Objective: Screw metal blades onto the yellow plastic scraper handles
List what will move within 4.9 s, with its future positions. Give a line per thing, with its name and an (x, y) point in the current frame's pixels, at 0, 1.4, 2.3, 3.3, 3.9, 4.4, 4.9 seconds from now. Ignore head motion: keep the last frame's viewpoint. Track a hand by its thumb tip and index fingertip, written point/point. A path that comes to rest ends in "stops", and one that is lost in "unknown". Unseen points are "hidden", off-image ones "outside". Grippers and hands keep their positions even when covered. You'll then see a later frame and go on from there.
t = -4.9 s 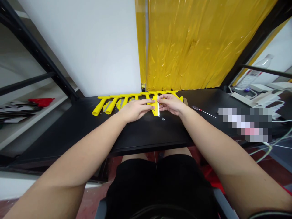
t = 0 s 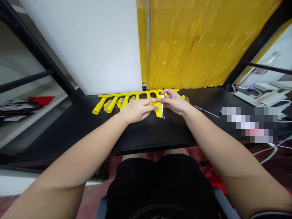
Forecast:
yellow scraper with metal blade: (157, 108) (153, 104) (153, 102) (152, 99) (151, 99) (141, 104) (142, 106)
small metal screw: (160, 100) hidden hidden hidden hidden hidden (148, 90)
small metal screw: (164, 117) (162, 113) (167, 117) (166, 118) (163, 108) (162, 97) (157, 98)
left hand: (151, 109)/(157, 110) (146, 107)/(152, 106) (148, 106)/(153, 105) (145, 104)/(152, 102) (145, 104)/(152, 104) (148, 96)/(144, 93) (149, 98)/(144, 94)
right hand: (157, 101)/(163, 95) (162, 118)/(163, 117) (153, 108)/(159, 100) (168, 120)/(166, 117) (166, 113)/(163, 112) (160, 100)/(163, 96) (157, 100)/(158, 99)

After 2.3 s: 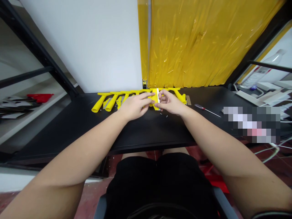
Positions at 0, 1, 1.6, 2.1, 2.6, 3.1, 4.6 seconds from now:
yellow scraper with metal blade: (153, 100) (152, 98) (152, 98) (141, 103) (142, 104) (142, 106) (137, 106)
small metal screw: hidden hidden hidden hidden (148, 89) (150, 90) (142, 90)
small metal screw: (167, 116) (166, 117) (163, 106) (163, 95) (157, 97) (158, 97) (151, 96)
left hand: (148, 105)/(153, 104) (145, 102)/(153, 101) (145, 103)/(152, 103) (148, 95)/(144, 91) (149, 96)/(145, 92) (151, 98)/(146, 94) (146, 98)/(141, 93)
right hand: (153, 107)/(160, 99) (168, 119)/(166, 116) (166, 112)/(164, 111) (160, 99)/(163, 95) (158, 99)/(158, 97) (157, 99)/(159, 98) (180, 107)/(179, 104)

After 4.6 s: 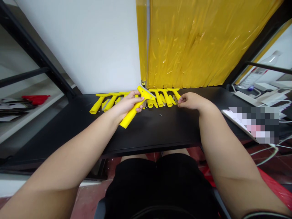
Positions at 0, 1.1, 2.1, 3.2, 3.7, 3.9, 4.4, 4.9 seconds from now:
small screwdriver with red and blue handle: hidden (198, 106) (166, 99) (166, 98) (165, 99) (165, 100) (162, 99) (162, 100)
right hand: (180, 107)/(179, 105) (189, 99)/(190, 97) (168, 102)/(174, 99) (167, 102)/(173, 99) (166, 104)/(172, 100) (164, 104)/(170, 100) (161, 103)/(166, 100) (162, 102)/(166, 101)

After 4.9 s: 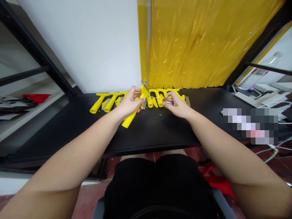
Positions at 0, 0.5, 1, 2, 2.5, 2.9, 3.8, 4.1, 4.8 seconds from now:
small screwdriver with red and blue handle: (162, 100) (162, 101) (161, 100) (163, 101) (162, 100) (163, 99) (161, 111) (161, 112) hidden
right hand: (161, 102)/(166, 101) (162, 103)/(165, 102) (162, 103)/(165, 102) (163, 98)/(165, 107) (161, 101)/(165, 104) (161, 100)/(166, 106) (161, 117)/(159, 118) (162, 116)/(159, 118) (157, 100)/(158, 99)

